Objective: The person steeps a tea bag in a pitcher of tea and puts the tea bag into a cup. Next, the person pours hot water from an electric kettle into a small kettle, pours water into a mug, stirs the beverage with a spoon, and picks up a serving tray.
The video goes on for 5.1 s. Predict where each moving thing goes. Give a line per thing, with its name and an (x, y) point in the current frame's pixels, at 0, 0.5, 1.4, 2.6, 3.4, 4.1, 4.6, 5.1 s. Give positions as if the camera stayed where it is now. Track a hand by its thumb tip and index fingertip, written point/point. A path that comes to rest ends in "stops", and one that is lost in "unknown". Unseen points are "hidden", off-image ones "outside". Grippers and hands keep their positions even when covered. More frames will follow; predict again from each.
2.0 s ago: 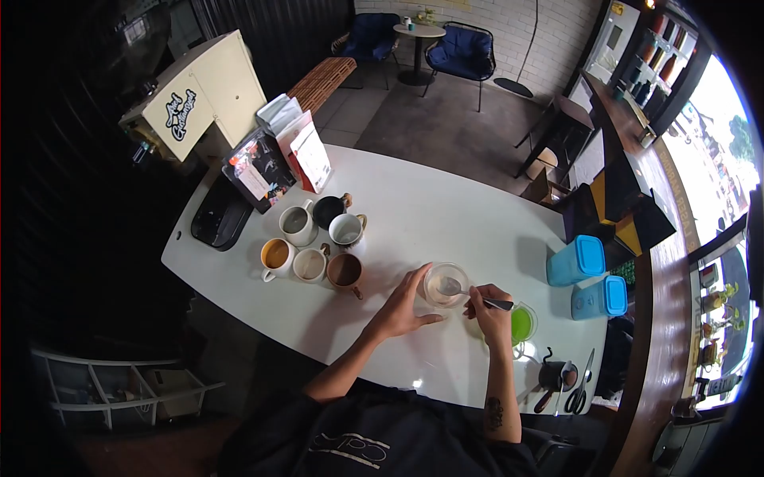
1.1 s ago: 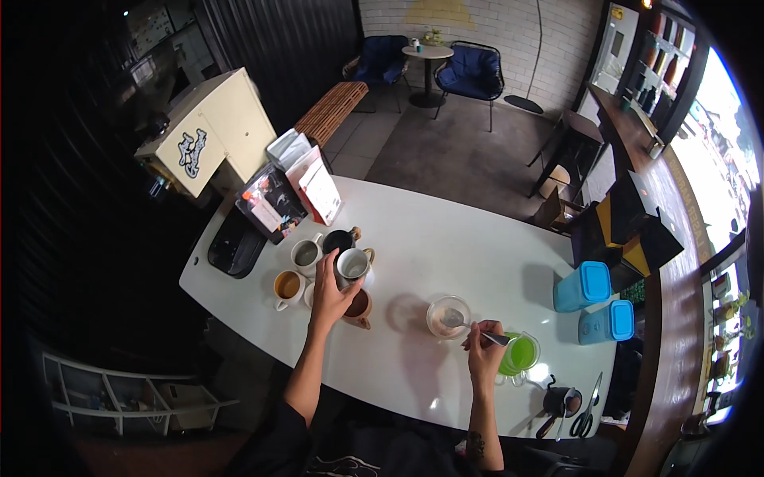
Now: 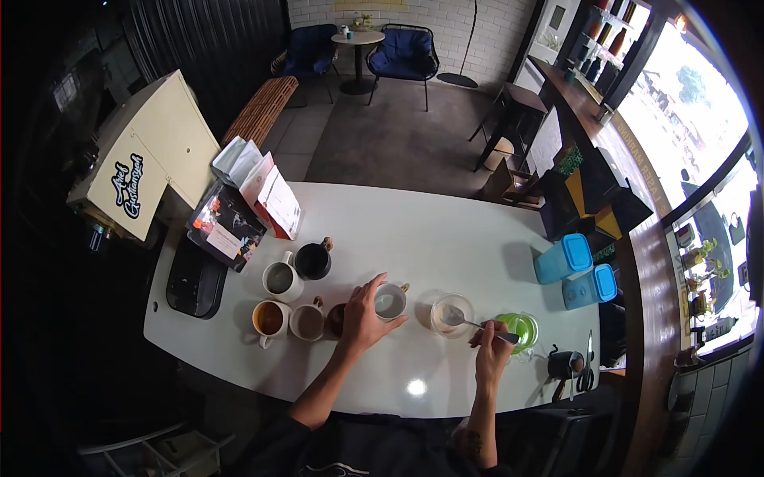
pale gray mug with gold handle: (389, 302) (387, 302) (390, 285) stops
black mug: (313, 261) (313, 261) (313, 261) (333, 264) (348, 282) (344, 258) stops
cream mug with brown handle: (307, 322) (307, 322) (307, 322) (307, 322) (307, 322) (307, 322) (317, 322) (341, 331)
brown mug: (337, 320) (337, 320) (337, 320) (337, 320) (337, 320) (337, 320) (337, 320) (370, 331)
left hand: (404, 318)/(383, 274) (392, 321)/(379, 282) (399, 302)/(379, 267) (341, 283)/(327, 249) (358, 296)/(341, 259) (335, 314)/(318, 273) (337, 341)/(338, 301) (362, 351)/(356, 312)

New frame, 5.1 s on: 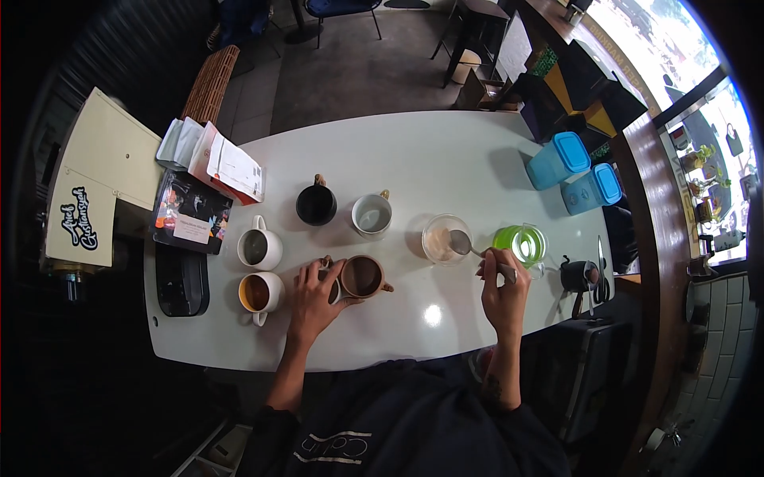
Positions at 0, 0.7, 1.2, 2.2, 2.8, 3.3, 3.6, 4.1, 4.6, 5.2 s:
cream mug with brown handle: (330, 286) (361, 287) (363, 286) (364, 286) (364, 286) (364, 286) (363, 287) (368, 289) stops
brown mug: (362, 277) (394, 278) (396, 278) (397, 278) (397, 278) (397, 277) (397, 278) (393, 275) (396, 280) (434, 297)
left hand: (358, 301)/(341, 260) (391, 300)/(379, 260) (389, 298)/(376, 262) (389, 297)/(376, 262) (388, 297)/(376, 262) (389, 298)/(376, 261) (388, 298)/(376, 261) (398, 309)/(383, 259) (408, 308)/(395, 263) (458, 319)/(429, 284)
right hand: (487, 254)/(484, 254) (489, 241)/(482, 250) (501, 241)/(488, 249) (498, 247)/(486, 253) (517, 253)/(501, 260) (499, 260)/(488, 264) (503, 246)/(490, 251) (492, 287)/(496, 271) (600, 312)/(610, 307) (596, 300)/(588, 303)

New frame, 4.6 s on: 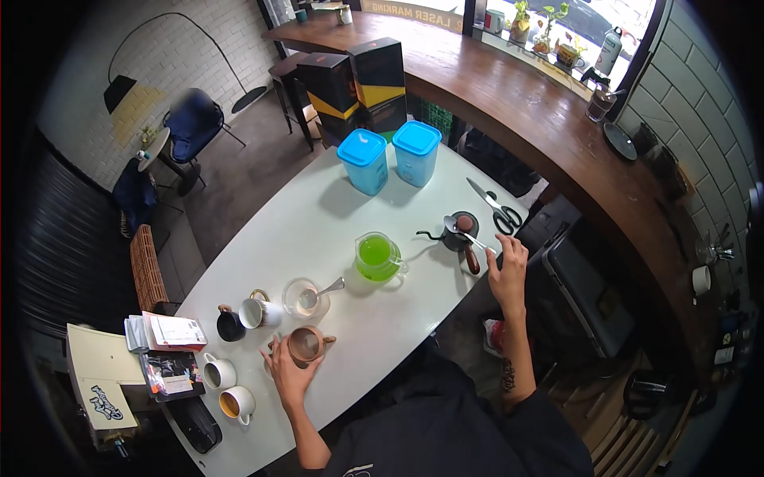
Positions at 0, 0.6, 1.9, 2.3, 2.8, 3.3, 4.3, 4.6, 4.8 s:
brown mug: (306, 345) (338, 340) (373, 325) (404, 309) (414, 303) (414, 302) (372, 318) stops
slim metal spoon: (470, 237) (452, 231) (385, 256) stops
small black gooseneck kettle: (458, 233) (458, 233) (459, 231) (460, 228) (449, 241) (438, 250) (458, 252) stops
small kettle lid with wooden knob: (464, 223) (464, 223) (460, 224) (463, 219) (451, 240) (437, 266) (461, 244) stops
left hand: (321, 360)/(287, 335) (360, 346)/(318, 335) (396, 329)/(352, 316) (423, 318)/(386, 294) (432, 315)/(393, 290) (431, 313)/(393, 290) (395, 334)/(364, 317) (457, 325)/(452, 303) (473, 283)/(484, 286)
right hand: (491, 250)/(500, 236) (473, 245)/(469, 252) (452, 245)/(452, 223) (474, 253)/(472, 210) (478, 264)/(453, 239) (471, 275)/(436, 270) (464, 272)/(470, 239) (465, 259)/(475, 237) (464, 255)/(471, 239)

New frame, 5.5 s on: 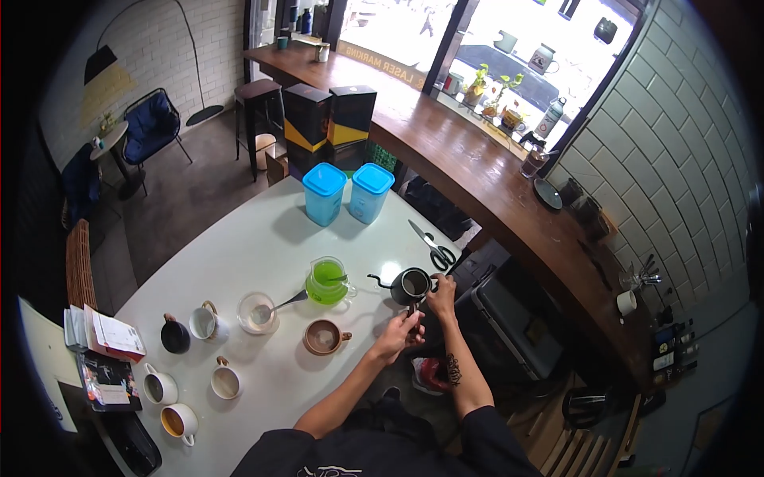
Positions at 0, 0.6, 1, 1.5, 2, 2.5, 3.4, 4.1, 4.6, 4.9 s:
small black gooseneck kettle: (411, 286) (518, 358) (552, 402) (550, 407) (547, 397) (536, 383) (481, 362) (488, 366) (499, 363) (499, 362)
small kettle lid with wooden knob: (434, 284) (419, 279) stops
steel and black electric kettle: (586, 408) (586, 408) (586, 408) (589, 400) (583, 402) (599, 404) (521, 395) (528, 390) (538, 386) (538, 383)
left hand: (415, 312)/(423, 316) (503, 381)/(505, 381) (540, 411)/(537, 413) (548, 399)/(537, 413) (544, 395)/(534, 408) (533, 387)/(525, 396) (470, 367)/(467, 378) (473, 366)/(468, 381) (485, 364)/(481, 377) (485, 361)/(481, 375)
right hand: (423, 284)/(432, 277) (527, 406)/(523, 405) (583, 438)/(582, 436) (585, 414)/(590, 417) (580, 418)/(579, 420) (598, 426)/(597, 430) (544, 409)/(545, 410) (547, 396)/(547, 393) (557, 386)/(560, 385) (557, 384)/(557, 380)

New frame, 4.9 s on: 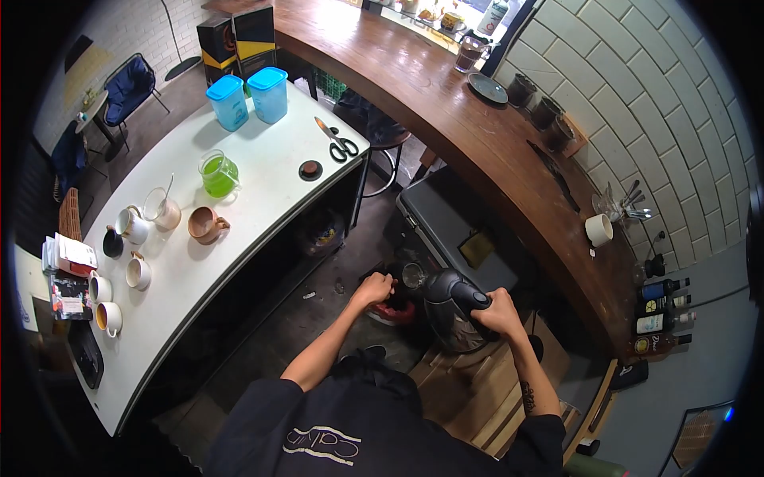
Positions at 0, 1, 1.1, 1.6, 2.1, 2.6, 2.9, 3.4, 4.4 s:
small black gooseneck kettle: (411, 275) (419, 275) (419, 275) (418, 273) (417, 273) (416, 273) (416, 272) (417, 271) (431, 265)
steel and black electric kettle: (455, 309) (465, 308) (465, 309) (461, 310) (461, 307) (459, 307) (459, 307) (455, 305) (547, 350)
left hand: (390, 271)/(389, 290) (397, 277)/(399, 292) (397, 277)/(399, 293) (397, 279)/(401, 290) (394, 278)/(398, 289) (393, 275)/(397, 292) (394, 274)/(397, 291) (394, 274)/(398, 290) (411, 262)/(411, 278)
right hand: (476, 313)/(479, 309) (486, 310)/(492, 309) (484, 314)/(488, 307) (482, 312)/(489, 299) (480, 313)/(488, 297) (480, 313)/(485, 304) (482, 314)/(484, 309) (480, 318)/(485, 317) (545, 375)/(542, 381)

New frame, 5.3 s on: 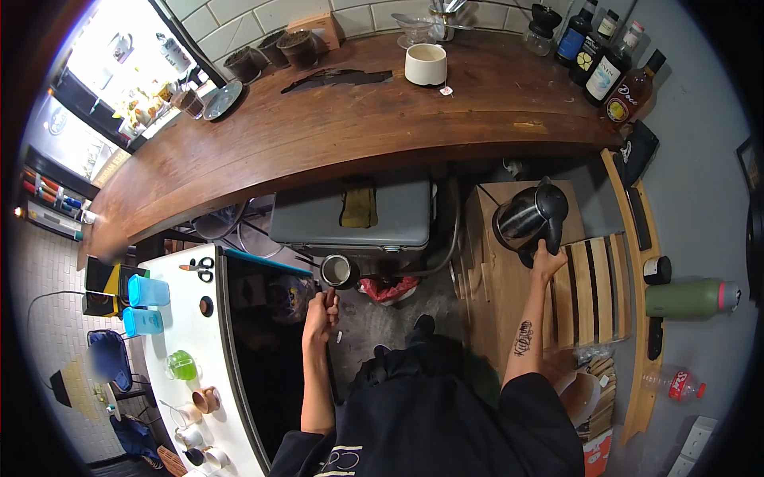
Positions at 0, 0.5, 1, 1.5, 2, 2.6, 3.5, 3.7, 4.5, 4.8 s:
small black gooseneck kettle: (338, 272) (326, 277) (244, 309) (187, 327) (191, 330) (192, 329) (188, 336) (189, 334) (193, 344) (191, 352)
small kettle lid with wooden knob: (207, 306) (207, 306) (207, 306) (207, 306) (206, 303) (183, 327) (184, 329) (185, 328) (190, 338) (189, 347)
left hand: (323, 291)/(334, 300) (313, 297)/(324, 307) (240, 327)/(251, 336) (189, 343)/(198, 347) (194, 343)/(203, 347) (195, 342)/(207, 342) (208, 415)/(199, 418) (215, 406)/(196, 411) (210, 394)/(189, 384) (212, 393)/(190, 383)
right hand: (544, 237)/(543, 242) (542, 236)/(545, 242) (420, 242)/(423, 242) (213, 309)/(211, 298) (210, 310)/(205, 297) (188, 334)/(181, 321) (198, 346)/(178, 317) (202, 339)/(176, 316) (211, 350)/(183, 333) (209, 359)/(182, 343)

